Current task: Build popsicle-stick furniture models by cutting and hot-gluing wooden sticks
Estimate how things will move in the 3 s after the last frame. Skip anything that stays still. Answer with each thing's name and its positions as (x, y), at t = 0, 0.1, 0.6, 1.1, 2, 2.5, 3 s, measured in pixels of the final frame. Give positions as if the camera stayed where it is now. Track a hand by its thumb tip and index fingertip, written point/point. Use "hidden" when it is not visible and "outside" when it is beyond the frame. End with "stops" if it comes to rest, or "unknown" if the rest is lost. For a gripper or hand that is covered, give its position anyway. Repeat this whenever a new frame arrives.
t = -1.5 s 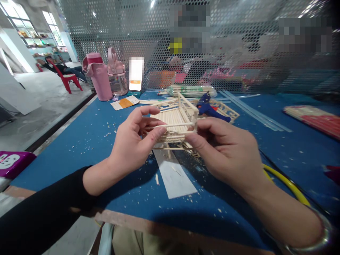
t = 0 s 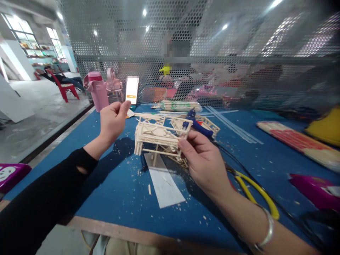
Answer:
left hand: (128, 101)/(125, 116) (126, 101)/(126, 111) (151, 141)/(159, 121) (153, 139)/(158, 143) (151, 140)/(159, 137) (157, 140)/(154, 121) (152, 134)/(148, 115)
right hand: (176, 138)/(179, 142) (176, 139)/(178, 143) (171, 145)/(172, 150) stops

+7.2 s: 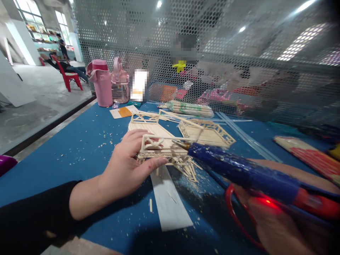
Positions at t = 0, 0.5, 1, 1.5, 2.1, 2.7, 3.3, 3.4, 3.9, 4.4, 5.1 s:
wooden stick bed model with railings: (158, 142) (159, 141) (157, 133) (145, 126) (144, 128) (150, 131) (160, 139) (162, 142) (166, 147) stops
blue hot glue gun: (260, 178) (221, 144) (207, 133) (200, 127) (209, 126) stops
short wooden stick piece: hidden hidden hidden hidden (157, 164) (172, 136) (189, 142) (193, 143) (181, 143) (176, 142) (177, 142)
left hand: (167, 158)/(162, 148) (166, 157)/(161, 146) (157, 143)/(152, 133) (145, 134)/(143, 128) (143, 144)/(142, 139) (148, 138)/(148, 129) (153, 136)/(154, 133) (156, 140)/(156, 138) (159, 146)/(158, 145) stops

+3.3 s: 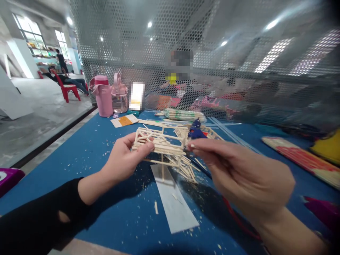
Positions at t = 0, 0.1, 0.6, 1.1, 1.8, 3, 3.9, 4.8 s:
wooden stick bed model with railings: (161, 145) (162, 148) (164, 152) (164, 151) (164, 151) (145, 134) stops
scissors with red and yellow handles: (229, 208) (229, 208) (229, 208) (229, 208) (229, 208) (229, 208) (237, 189) (251, 170)
short wooden stick piece: (185, 147) (189, 147) (178, 147) (175, 147) (175, 147) (177, 153) (177, 151) (176, 159)
left hand: (155, 143)/(154, 140) (157, 146)/(157, 144) (160, 151)/(159, 151) (160, 150)/(159, 150) (160, 151)/(160, 151) (170, 150)/(173, 143) (170, 158)/(178, 155) (173, 159)/(175, 159)
right hand: (196, 149)/(191, 144) (200, 152)/(193, 150) (185, 146)/(181, 146) (181, 146)/(179, 148) (181, 146)/(178, 146) (180, 154)/(171, 160) (235, 191)/(234, 184) (217, 176)/(213, 167)

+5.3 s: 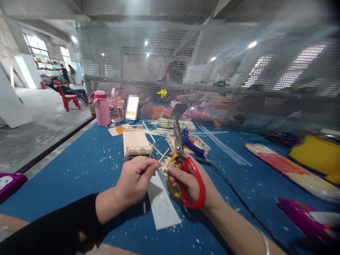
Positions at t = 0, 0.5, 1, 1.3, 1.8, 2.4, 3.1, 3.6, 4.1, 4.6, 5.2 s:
scissors with red and yellow handles: (182, 161) (186, 161) (184, 162) (182, 167) (183, 169) (170, 179) (172, 181) (173, 180) (175, 180) (238, 210) (235, 204)
short wooden stick piece: hidden hidden hidden (166, 174) (164, 159) (156, 162) (157, 165) (157, 165) (155, 162) (157, 172) (160, 170)
left hand: (156, 165)/(161, 170) (105, 176)/(96, 193) (130, 156)/(131, 148) (167, 174)/(169, 174) (163, 157)/(165, 161) (159, 160)/(159, 164) (157, 165)/(164, 168) (158, 164)/(163, 170) (159, 160)/(156, 169) (156, 172)/(156, 180) (165, 170)/(159, 180)
right hand: (166, 166)/(170, 157) (170, 165)/(174, 155) (168, 166)/(174, 155) (165, 174)/(171, 158) (169, 172)/(169, 159) (153, 194)/(157, 164) (169, 184)/(161, 168) (169, 182)/(160, 171) (167, 178)/(162, 162) (233, 209)/(234, 211) (155, 172)/(151, 169)

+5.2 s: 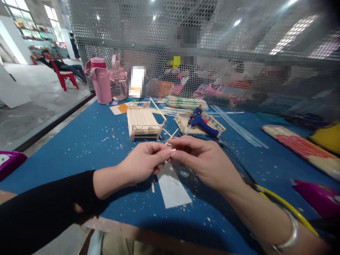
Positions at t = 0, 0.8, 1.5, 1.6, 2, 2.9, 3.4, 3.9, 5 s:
short wooden stick piece: (173, 150) (172, 159) hidden hidden hidden hidden (167, 161) (164, 154) (166, 148)
left hand: (180, 150)/(171, 160) (158, 166)/(168, 146) (159, 168)/(166, 144) (159, 168)/(165, 143) (160, 168)/(165, 142) (159, 167)/(162, 137) (158, 168)/(163, 133) (159, 167)/(165, 132) (162, 168)/(164, 138)
right hand: (167, 152)/(163, 149) (173, 158)/(173, 163) (165, 158)/(165, 163) (165, 158)/(166, 163) (166, 156)/(167, 160) (166, 155)/(168, 160) (164, 156)/(167, 161) (165, 155)/(166, 158) (164, 151)/(173, 159)

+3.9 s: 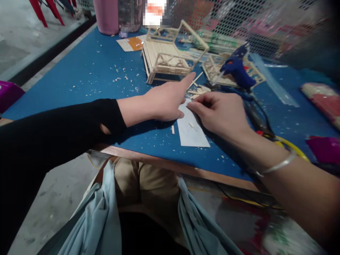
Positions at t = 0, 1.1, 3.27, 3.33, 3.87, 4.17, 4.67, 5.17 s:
scissors with red and yellow handles: (267, 134) hidden hidden (313, 121) (218, 108) (216, 108) (218, 111) (215, 113)
short wooden stick piece: (188, 103) (199, 92) (218, 74) (222, 75) (222, 64) (224, 72) (216, 79) (215, 83)
left hand: (180, 115)/(198, 74) (185, 116)/(194, 82) (236, 70)/(206, 93) (243, 68)/(210, 91) (252, 51)/(211, 80) (252, 61)/(215, 82) (216, 86)/(219, 91) (218, 85)/(214, 93)
right hand: (189, 104)/(188, 109) (196, 94)/(203, 106) unknown

